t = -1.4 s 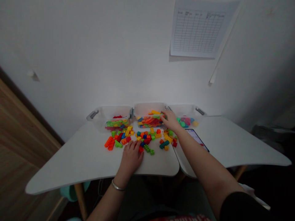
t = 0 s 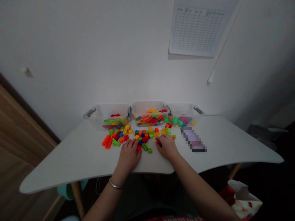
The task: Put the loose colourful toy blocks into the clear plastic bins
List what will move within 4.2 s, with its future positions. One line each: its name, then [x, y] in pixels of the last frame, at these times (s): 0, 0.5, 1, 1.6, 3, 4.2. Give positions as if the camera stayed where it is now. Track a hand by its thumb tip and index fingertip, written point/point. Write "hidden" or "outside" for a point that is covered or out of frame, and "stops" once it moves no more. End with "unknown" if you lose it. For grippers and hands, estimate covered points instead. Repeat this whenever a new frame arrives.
light orange block: [158, 141] [159, 134] [165, 109] hidden hidden hidden
right hand: [158, 143]/[155, 140] [160, 137]/[158, 133] [162, 109]/[165, 108] [156, 110]/[156, 110] [150, 143]/[144, 136] [154, 135]/[154, 133]

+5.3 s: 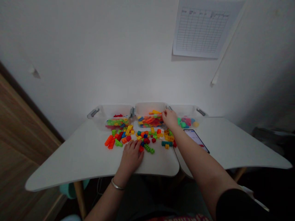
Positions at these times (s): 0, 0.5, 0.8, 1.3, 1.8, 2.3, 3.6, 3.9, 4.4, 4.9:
small red block: [153, 141] [153, 141] [153, 141] [154, 140] [154, 140] [155, 141] [162, 115] [164, 112] hidden hidden
right hand: [163, 112]/[162, 113] [168, 116]/[165, 114] [159, 136]/[156, 132] [156, 142]/[153, 137] [154, 141]/[151, 139] [155, 143]/[152, 141] [161, 113]/[160, 115] [164, 114]/[162, 111] [156, 136]/[152, 133] [158, 142]/[153, 135]

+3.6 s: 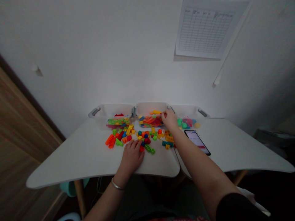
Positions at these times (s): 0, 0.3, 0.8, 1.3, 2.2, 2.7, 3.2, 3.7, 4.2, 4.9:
lime green block: [155, 138] [155, 138] [155, 138] [155, 138] [155, 140] [158, 135] [166, 110] hidden hidden hidden
right hand: [163, 113]/[161, 115] [165, 114]/[163, 111] [157, 136]/[153, 133] [158, 143]/[153, 135] [156, 141]/[154, 136] [157, 137]/[156, 131] [166, 110]/[166, 108] [163, 114]/[161, 113] [160, 132]/[163, 121] [155, 144]/[147, 140]

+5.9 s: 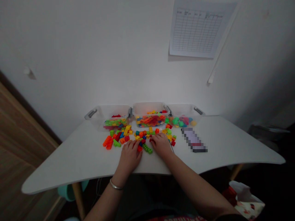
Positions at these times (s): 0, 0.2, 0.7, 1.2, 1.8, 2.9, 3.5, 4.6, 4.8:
red block: [152, 141] [152, 141] [156, 134] [162, 109] [162, 113] stops
small dark red block: hidden hidden [143, 141] [143, 141] [143, 141] [143, 141] hidden [148, 140] [149, 138]
right hand: [152, 140]/[151, 140] [153, 140]/[152, 141] [155, 134]/[152, 132] [163, 110]/[160, 106] [164, 112]/[162, 111] [154, 130]/[153, 120] [147, 141]/[145, 138] [147, 142]/[147, 139] [149, 141]/[148, 138]

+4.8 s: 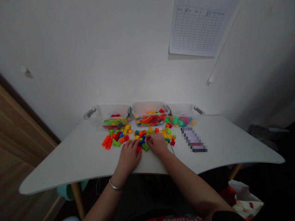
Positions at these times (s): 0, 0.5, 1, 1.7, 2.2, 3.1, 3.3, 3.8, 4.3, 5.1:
small dark red block: [148, 138] [159, 120] hidden hidden hidden hidden hidden hidden hidden hidden
small green block: [150, 151] [150, 151] [150, 151] [150, 151] [151, 146] [152, 139] [157, 130] [162, 110] hidden hidden
right hand: [148, 141]/[147, 138] [157, 120]/[156, 118] [157, 111]/[155, 112] [156, 125]/[156, 115] [148, 142]/[143, 138] [153, 140]/[149, 136] [157, 132]/[156, 128] [161, 112]/[161, 105] [154, 115]/[153, 112] [156, 134]/[153, 125]

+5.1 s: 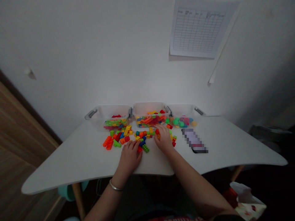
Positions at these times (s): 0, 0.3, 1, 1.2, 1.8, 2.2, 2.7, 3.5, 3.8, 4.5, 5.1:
small yellow block: [148, 137] [148, 137] [150, 138] [152, 139] [158, 130] [162, 111] hidden hidden hidden hidden hidden
right hand: [156, 135]/[154, 126] [154, 143]/[149, 135] [152, 141]/[148, 138] [152, 142]/[149, 142] [157, 129]/[156, 129] [161, 112]/[160, 112] [156, 116]/[155, 115] [153, 137]/[149, 131] [152, 135]/[150, 130] [152, 134]/[151, 133] [157, 131]/[155, 127]

